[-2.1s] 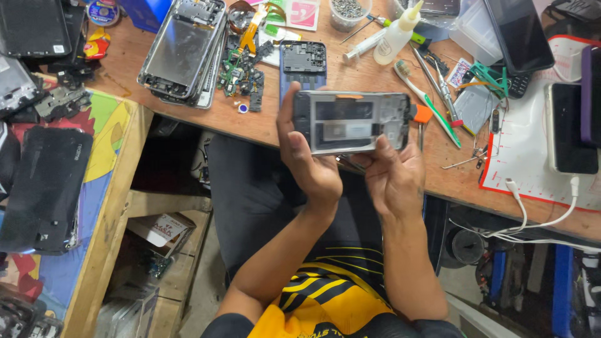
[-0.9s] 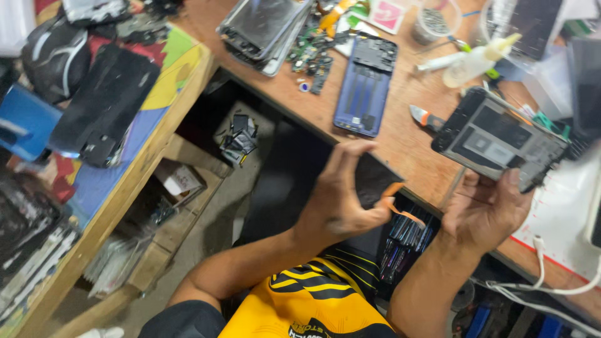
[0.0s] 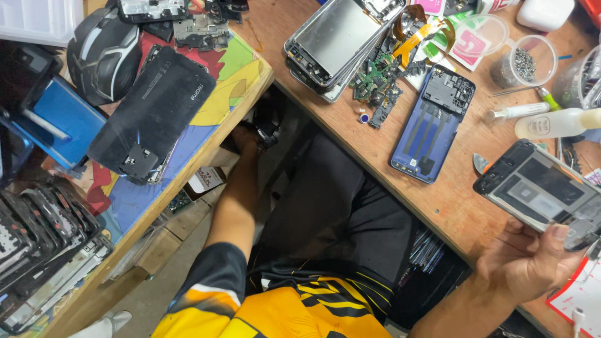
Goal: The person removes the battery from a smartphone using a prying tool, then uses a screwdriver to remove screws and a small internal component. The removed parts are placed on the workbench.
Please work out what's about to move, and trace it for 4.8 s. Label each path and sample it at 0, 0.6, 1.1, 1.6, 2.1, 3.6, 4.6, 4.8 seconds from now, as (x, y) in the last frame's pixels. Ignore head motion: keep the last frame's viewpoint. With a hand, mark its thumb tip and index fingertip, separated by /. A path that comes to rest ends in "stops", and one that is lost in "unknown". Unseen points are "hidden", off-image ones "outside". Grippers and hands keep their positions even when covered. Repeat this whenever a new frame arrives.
gray smartphone midframe: (543, 192) (454, 204) (464, 218) (473, 193) (456, 181) (491, 213) (471, 200) (472, 198)
blue phone back housing: (433, 123) (433, 123) (432, 129) (441, 132) (131, 93) hidden hidden hidden
red-capped precision screwdriver: (599, 224) (599, 224) (599, 224) (599, 224) (599, 224) (599, 224) (589, 237) outside
left hand: (251, 117)/(240, 107) (380, 210)/(390, 205) (460, 195)/(465, 152) (445, 193)/(457, 153) (169, 165)/(94, 134) (474, 213)/(490, 178) (453, 199)/(466, 184) (451, 195)/(465, 182)
right hand: (563, 225)/(589, 207) (505, 202)/(522, 171) (497, 193)/(506, 171) (508, 172)/(525, 155) (480, 171)/(499, 159) (528, 266)/(553, 255) (581, 249)/(593, 258) outside

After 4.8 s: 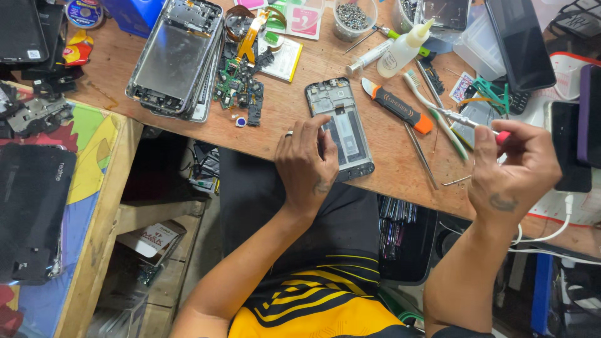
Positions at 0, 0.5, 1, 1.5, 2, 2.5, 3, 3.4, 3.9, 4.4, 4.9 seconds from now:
gray smartphone midframe: (340, 129) (336, 127) (339, 120) (337, 118) (337, 119) (339, 118) (338, 115) (338, 114) (341, 118) (346, 115) (373, 117)
red-capped precision screwdriver: (467, 122) (418, 157) (418, 148) (408, 145) (399, 134) (399, 135) (394, 130) (398, 126) (413, 126) (439, 125) (460, 124)
left hand: (326, 134)/(326, 118) (334, 136)/(325, 122) (359, 174)/(352, 154) (358, 174)/(350, 154) (358, 172)/(350, 155) (358, 172)/(350, 155) (359, 172)/(351, 153) (358, 173)/(349, 154) (363, 165)/(356, 148) (371, 156)/(364, 154) (364, 48)/(351, 46)
right hand: (480, 127)/(494, 129) (408, 139)/(422, 138) (392, 150)/(443, 127) (384, 148)/(430, 120) (386, 148)/(412, 114) (389, 148)/(406, 118) (386, 148)/(411, 114) (388, 142)/(418, 109) (407, 128)/(446, 101) (422, 125)/(466, 103) (426, 124)/(470, 103)

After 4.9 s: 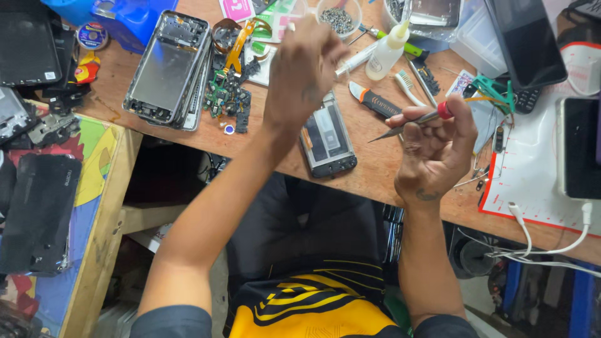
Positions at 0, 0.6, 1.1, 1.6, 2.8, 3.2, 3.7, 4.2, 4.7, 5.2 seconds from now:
gray smartphone midframe: (325, 131) (325, 131) (308, 121) (303, 123) (303, 125) (304, 124) (307, 126) (307, 125) (310, 125) (311, 123)
red-capped precision screwdriver: (413, 123) (404, 125) (376, 147) (376, 148) (363, 161) (363, 159) (372, 151) (366, 154) (374, 150) (387, 142)
left hand: (344, 52)/(332, 50) (348, 145)/(345, 129) (349, 170)/(349, 148) (348, 171)/(346, 148) (346, 172)/(344, 154) stops
right hand: (409, 124)/(451, 102) (399, 130)/(439, 106) (373, 153)/(396, 130) (372, 151)/(399, 131) (363, 163)/(377, 149) (355, 169)/(376, 146) (372, 150)/(383, 135) (360, 164)/(382, 140) (366, 151)/(388, 131) (389, 143)/(420, 120)

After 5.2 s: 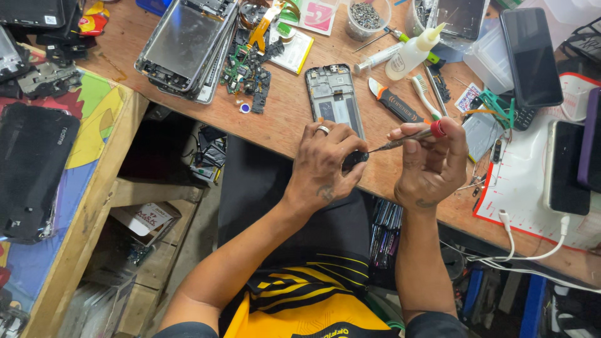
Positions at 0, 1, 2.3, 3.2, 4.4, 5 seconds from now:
red-capped precision screwdriver: (408, 139) (427, 135) (385, 147) (365, 154) (354, 145) (355, 146)
left hand: (365, 165)/(362, 149) outside (341, 171)/(353, 130) stops
right hand: (409, 140)/(444, 121) (424, 138)/(466, 122) (376, 153)/(406, 135) (358, 160)/(383, 144) (337, 154)/(362, 128) (346, 152)/(359, 130)

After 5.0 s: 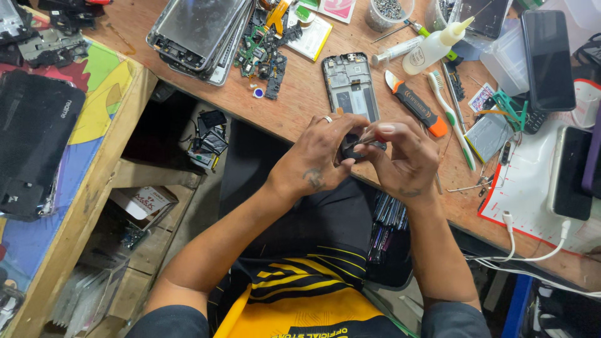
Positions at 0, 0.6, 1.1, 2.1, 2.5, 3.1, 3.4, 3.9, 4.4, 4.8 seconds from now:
red-capped precision screwdriver: (370, 139) (368, 135) (372, 138) (381, 135) (384, 135) (386, 130) (393, 128) (386, 137) (383, 137) (376, 137)
left hand: (355, 164)/(365, 122) (353, 165)/(367, 123) (352, 166)/(367, 125) (360, 164)/(367, 126) (355, 164)/(360, 124) (331, 141)/(350, 132) (337, 154)/(347, 139) (350, 166)/(347, 138) stops
right hand: (359, 144)/(377, 123) (355, 150)/(371, 126) (365, 146)/(386, 119) (369, 141)/(403, 112) (374, 143)/(407, 114) (370, 141)/(414, 107) (378, 139)/(429, 107) (371, 145)/(413, 118) (366, 146)/(408, 119) (363, 152)/(395, 119)

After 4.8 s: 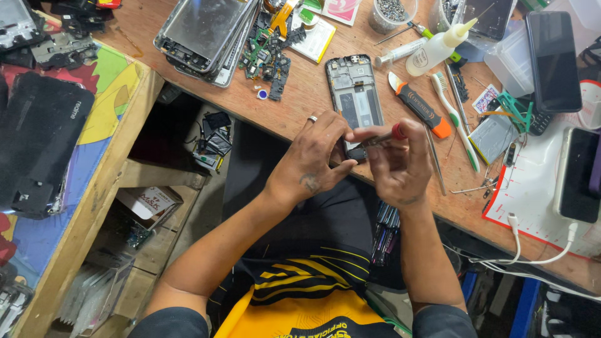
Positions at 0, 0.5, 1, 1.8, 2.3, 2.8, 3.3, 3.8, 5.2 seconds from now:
red-capped precision screwdriver: (377, 139) (383, 139) (395, 135) (417, 132) (404, 137) (427, 135) (447, 128) (417, 118) (405, 119)
left hand: (353, 166)/(350, 137) (350, 168)/(347, 145) (349, 165)/(346, 146) (349, 153)/(351, 149) (347, 147)/(354, 138) (341, 150)/(347, 149) (358, 119)/(364, 115) unknown
right hand: (365, 154)/(397, 122) (370, 148)/(410, 121) (387, 142)/(433, 118) (409, 136)/(462, 120) (396, 146)/(445, 120) (416, 143)/(467, 120) (435, 130)/(496, 114) (411, 125)/(418, 105) (386, 158)/(370, 140)

